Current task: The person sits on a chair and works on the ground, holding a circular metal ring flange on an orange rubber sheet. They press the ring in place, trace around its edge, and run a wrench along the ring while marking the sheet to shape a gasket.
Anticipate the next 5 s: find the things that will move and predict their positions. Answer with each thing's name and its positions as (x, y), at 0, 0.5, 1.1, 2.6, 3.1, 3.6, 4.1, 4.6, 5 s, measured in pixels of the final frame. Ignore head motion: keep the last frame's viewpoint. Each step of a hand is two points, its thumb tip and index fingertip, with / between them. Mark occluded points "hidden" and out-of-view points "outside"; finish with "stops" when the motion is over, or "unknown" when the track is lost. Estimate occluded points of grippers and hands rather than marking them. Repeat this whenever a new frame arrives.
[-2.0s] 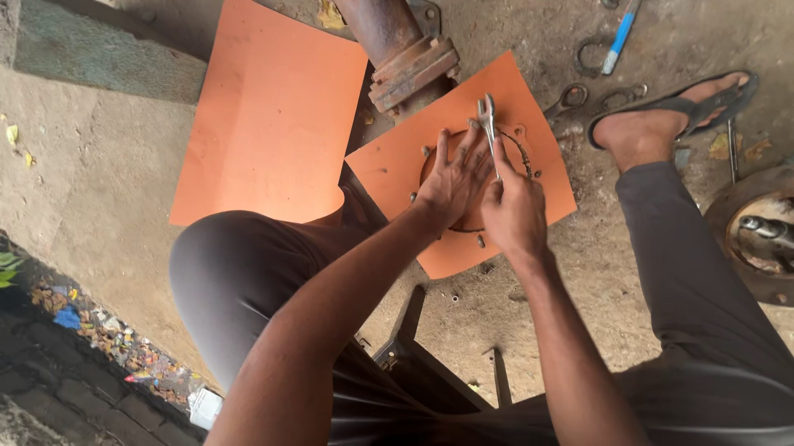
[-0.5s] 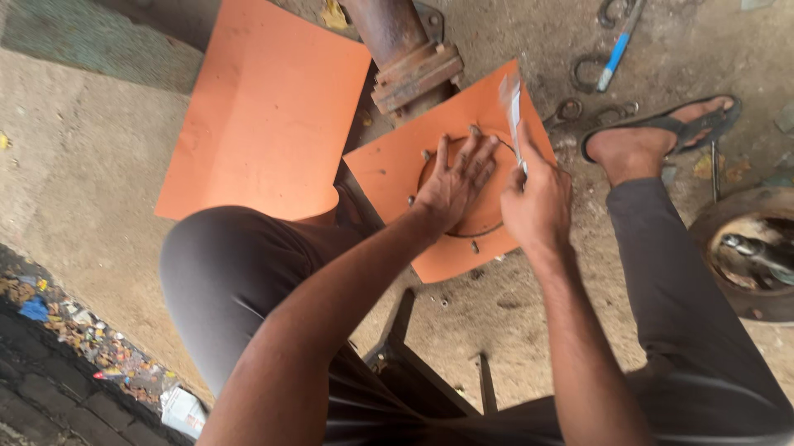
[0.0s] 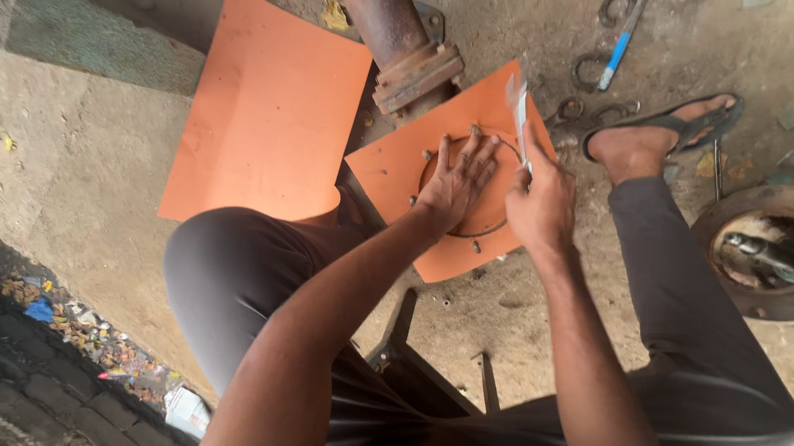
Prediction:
silver open-end wrench: (522, 134) (526, 135) (513, 147) (522, 150) (521, 148) (528, 148) (548, 139) (564, 179) (512, 206)
left hand: (467, 192)/(494, 160) (462, 195)/(492, 160) (465, 188)/(493, 154) (460, 191)/(492, 157) (466, 193)/(494, 158) (465, 191)/(491, 156) (466, 191)/(492, 156) (469, 190)/(507, 155) (470, 201)/(509, 169)
right hand: (520, 175)/(519, 129) (524, 180)/(527, 129) (525, 179)/(528, 129) (535, 184)/(533, 142) (530, 188)/(527, 144) (536, 180)/(544, 134) (531, 191)/(542, 144) (549, 217)/(573, 182) (493, 238)/(522, 207)

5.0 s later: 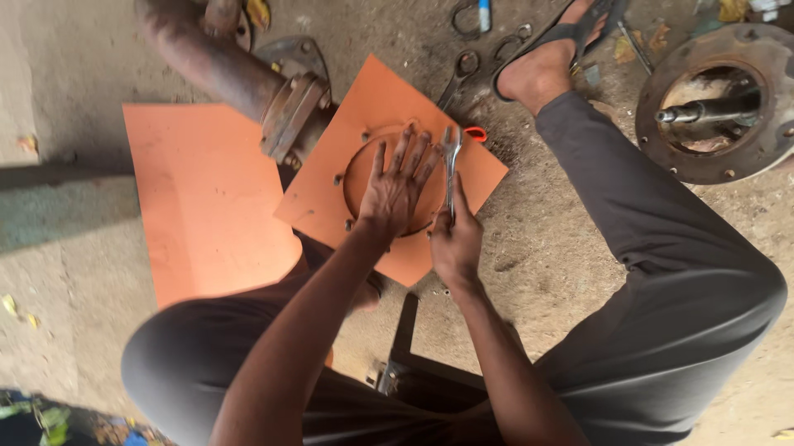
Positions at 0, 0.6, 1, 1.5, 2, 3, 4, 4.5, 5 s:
silver open-end wrench: (450, 176) (457, 161) (460, 165) (461, 169) (461, 166) (463, 164) (470, 159) (466, 160) (450, 155)
left hand: (414, 189)/(433, 143) (405, 187)/(434, 143) (402, 188)/(439, 149) (406, 189)/(444, 151) (408, 190)/(445, 152) (411, 188)/(448, 153) (403, 187)/(437, 146) stops
right hand: (447, 213)/(459, 173) (454, 210)/(465, 164) (464, 204)/(470, 158) (464, 210)/(472, 164) (469, 206)/(472, 162) (475, 205)/(475, 160) (469, 199)/(474, 156) (467, 198)/(474, 150) (465, 184)/(463, 142)

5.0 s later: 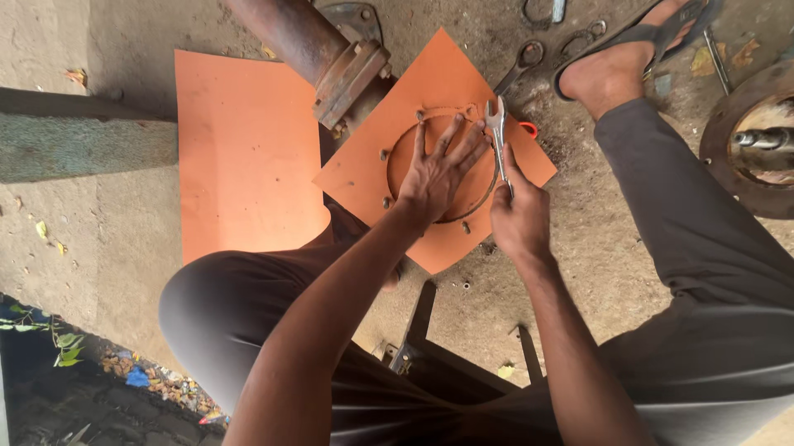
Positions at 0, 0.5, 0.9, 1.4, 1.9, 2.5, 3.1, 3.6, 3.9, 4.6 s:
silver open-end wrench: (500, 149) (502, 138) (514, 129) (524, 124) (525, 128) (511, 153) (523, 154) (513, 160) (524, 155) (517, 159)
right hand: (510, 182)/(517, 137) (518, 168)/(520, 123) (521, 169)/(518, 123) (522, 170)/(523, 125) (524, 171)/(522, 127) (518, 187)/(520, 144) (514, 193)/(531, 152) (510, 195)/(524, 153) (514, 203)/(530, 156) (510, 196)/(525, 150)

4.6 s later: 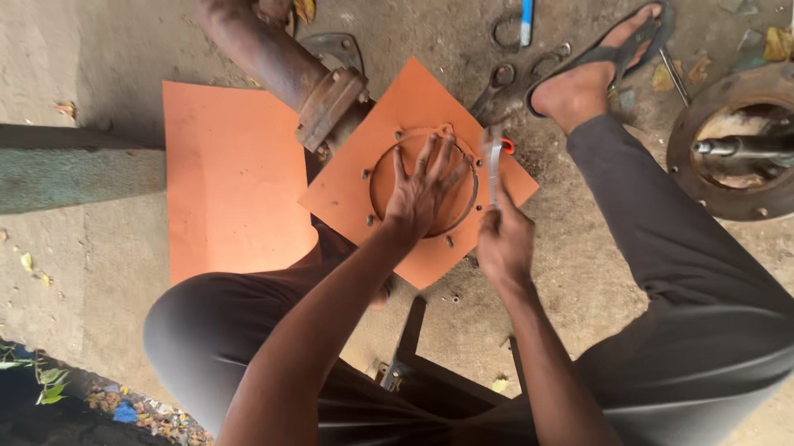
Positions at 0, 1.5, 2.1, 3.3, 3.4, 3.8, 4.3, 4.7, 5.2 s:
silver open-end wrench: (494, 173) (489, 146) (473, 155) (482, 165) (494, 162) (500, 172) (512, 180) (496, 185) (504, 174)
left hand: (432, 183)/(469, 151) (427, 190)/(470, 159) (430, 192)/(467, 157) (421, 192)/(464, 158) (426, 188)/(468, 155) (422, 189)/(467, 157) (437, 201)/(478, 166) stops
right hand: (491, 209)/(501, 165) (487, 189)/(489, 144) (484, 188)/(484, 148) (496, 198)/(500, 154) (497, 196)/(498, 152) (499, 206)/(509, 164) (512, 211)/(518, 171) (499, 217)/(503, 178) (503, 213)/(509, 172)

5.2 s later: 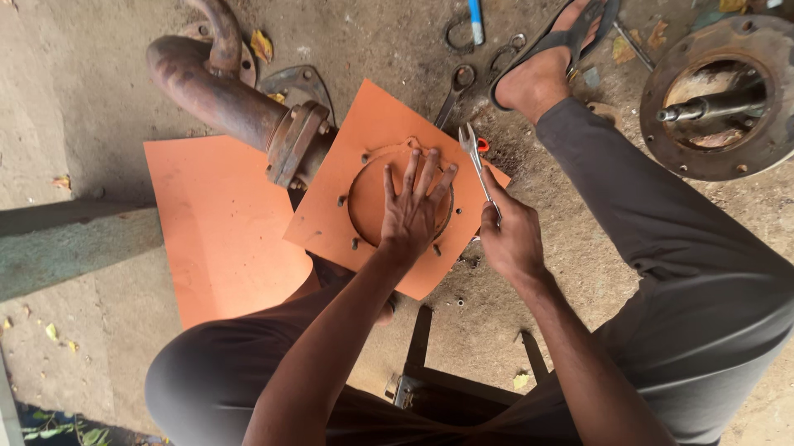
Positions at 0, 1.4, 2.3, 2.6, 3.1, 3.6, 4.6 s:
silver open-end wrench: (479, 172) (477, 190) (468, 193) (480, 200) (462, 204) (460, 201) (460, 209)
left hand: (426, 210)/(452, 164) (417, 207)/(451, 169) (411, 206)/(447, 170) (409, 204)/(447, 172) (405, 205)/(445, 175) (401, 207)/(444, 176) (415, 209)/(445, 173)
right hand: (485, 211)/(483, 169) (481, 223)/(485, 184) (472, 230)/(476, 191) (473, 234)/(489, 198) (457, 244)/(474, 206) (457, 239)/(472, 199) (453, 245)/(469, 207)

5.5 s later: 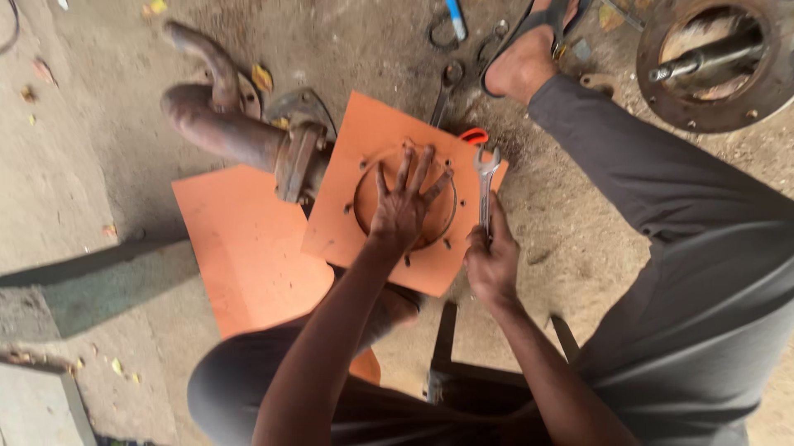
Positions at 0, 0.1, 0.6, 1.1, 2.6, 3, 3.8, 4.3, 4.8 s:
silver open-end wrench: (485, 196) (484, 204) (499, 200) (536, 194) (397, 139) (399, 130) (381, 128) (378, 144) (378, 143)
left hand: (418, 206)/(448, 168) (413, 202)/(449, 167) (459, 186)/(451, 157) (407, 159)/(401, 154) (404, 202)/(380, 157) (406, 201)/(394, 156) (403, 203)/(393, 160) (410, 193)/(395, 161) (414, 182)/(400, 154)
right hand: (478, 233)/(493, 196) (480, 232)/(490, 204) (495, 228)/(493, 229) (509, 210)/(518, 209) (419, 171)/(403, 134) (425, 142)/(399, 120) (414, 131)/(376, 122) (431, 175)/(390, 149) (424, 173)/(386, 142)

